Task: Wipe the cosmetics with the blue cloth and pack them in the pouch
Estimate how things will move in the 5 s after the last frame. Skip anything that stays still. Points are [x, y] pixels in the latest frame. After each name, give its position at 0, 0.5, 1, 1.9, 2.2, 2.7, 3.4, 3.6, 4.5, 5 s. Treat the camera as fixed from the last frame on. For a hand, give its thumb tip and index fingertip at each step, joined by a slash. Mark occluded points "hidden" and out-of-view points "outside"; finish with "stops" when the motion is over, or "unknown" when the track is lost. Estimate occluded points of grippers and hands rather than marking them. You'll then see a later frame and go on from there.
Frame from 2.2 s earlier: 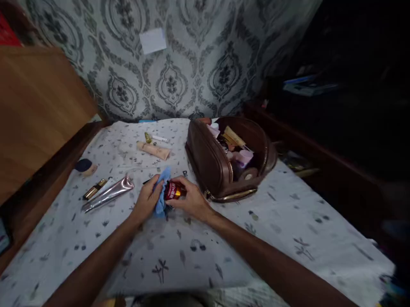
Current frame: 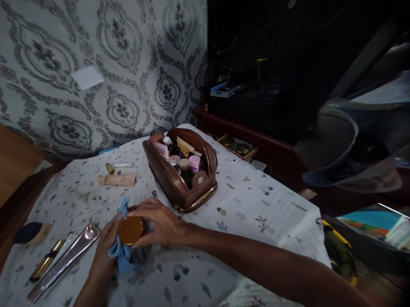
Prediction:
blue cloth: hidden hidden [128, 244] [192, 216] [191, 209] [190, 200] [189, 194] [188, 192] [143, 160] [145, 161]
red jar with gold lid: [131, 230] [129, 234] [129, 217] [203, 143] [200, 146] [199, 148] [207, 141] [207, 141] [202, 136] [173, 151]
right hand: [128, 254]/[124, 218] [126, 255]/[117, 221] [123, 243]/[123, 203] [195, 152]/[198, 132] [194, 154]/[198, 135] [194, 154]/[198, 135] [204, 145]/[205, 133] [205, 146]/[205, 133] [198, 142]/[198, 125] [177, 158]/[174, 152]

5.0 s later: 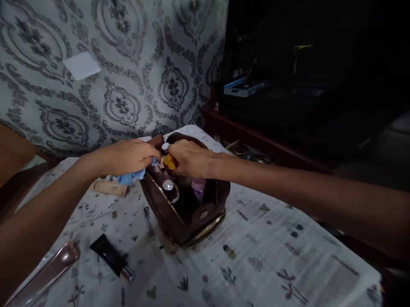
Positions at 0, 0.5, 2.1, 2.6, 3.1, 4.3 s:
blue cloth: [131, 177] [131, 177] [24, 251] [12, 251] [5, 245] [105, 268]
cream jar with navy lid: hidden hidden outside hidden hidden [119, 264]
brown leather cosmetics pouch: [184, 191] [185, 191] [176, 194] stops
left hand: [151, 157]/[156, 167] [148, 154]/[159, 161] [14, 245]/[27, 237] [0, 247]/[11, 241] [7, 227]/[6, 226] [117, 233]/[104, 252]
right hand: [174, 173]/[171, 164] [171, 173]/[168, 169] [116, 250]/[115, 246] [124, 248]/[123, 247] [129, 246]/[122, 247] [123, 269]/[119, 247]

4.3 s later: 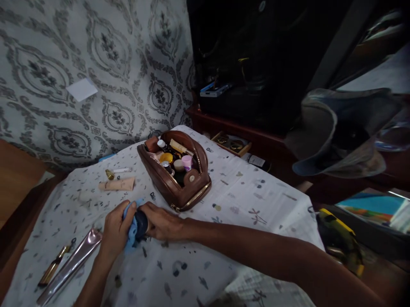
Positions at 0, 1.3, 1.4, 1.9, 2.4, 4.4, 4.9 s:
blue cloth: [131, 227] [120, 231] [119, 231] [127, 227] [126, 226] [124, 225] [121, 224]
cream jar with navy lid: [140, 223] [135, 219] [131, 223] [137, 224] [139, 217] [129, 222] [124, 218]
right hand: [143, 234]/[138, 218] [128, 238]/[138, 214] [128, 225]/[134, 219] [133, 217]/[139, 218] [135, 233]/[135, 203] unknown

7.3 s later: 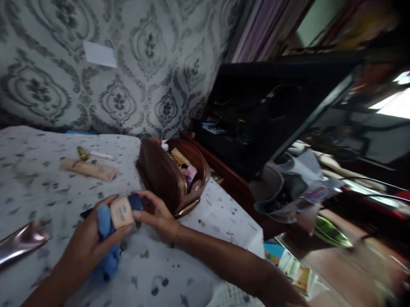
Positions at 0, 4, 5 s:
blue cloth: hidden [139, 247] [117, 280]
cream jar with navy lid: [126, 210] hidden [164, 148]

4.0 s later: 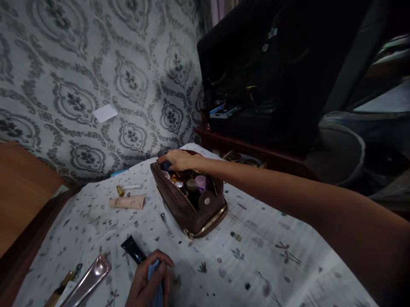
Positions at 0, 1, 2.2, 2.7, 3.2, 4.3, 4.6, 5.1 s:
blue cloth: [156, 280] outside [135, 252] [142, 251] [132, 245] [118, 246] [116, 247] [139, 248]
black tube with silver cap: [134, 250] [134, 250] [134, 250] [134, 250] [134, 258] [125, 257] [125, 256] [122, 252]
left hand: [167, 257]/[172, 268] [156, 259]/[162, 262] [130, 252]/[137, 238] [137, 253]/[145, 240] [123, 251]/[135, 236] [116, 251]/[123, 237] [108, 256]/[121, 237] [130, 259]/[144, 239]

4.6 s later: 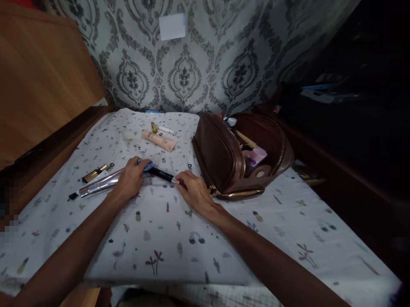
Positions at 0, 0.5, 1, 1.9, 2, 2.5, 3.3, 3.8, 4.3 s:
blue cloth: [146, 166] [168, 177] [151, 164] [153, 166] [148, 166] [162, 170] [143, 162] [145, 164] [143, 167]
left hand: [140, 169]/[151, 161] [158, 180]/[173, 173] [144, 169]/[157, 162] [146, 170]/[159, 163] [142, 169]/[154, 161] [154, 176]/[168, 167] [146, 158]/[146, 148] [148, 159]/[146, 153] [147, 158]/[145, 156]
right hand: [177, 183]/[174, 182] [177, 183]/[176, 184] [175, 182]/[176, 184] [175, 180]/[176, 184] [175, 179]/[174, 179] [176, 175]/[175, 176] [177, 172]/[178, 175] [177, 172]/[179, 172] [178, 174]/[179, 171]

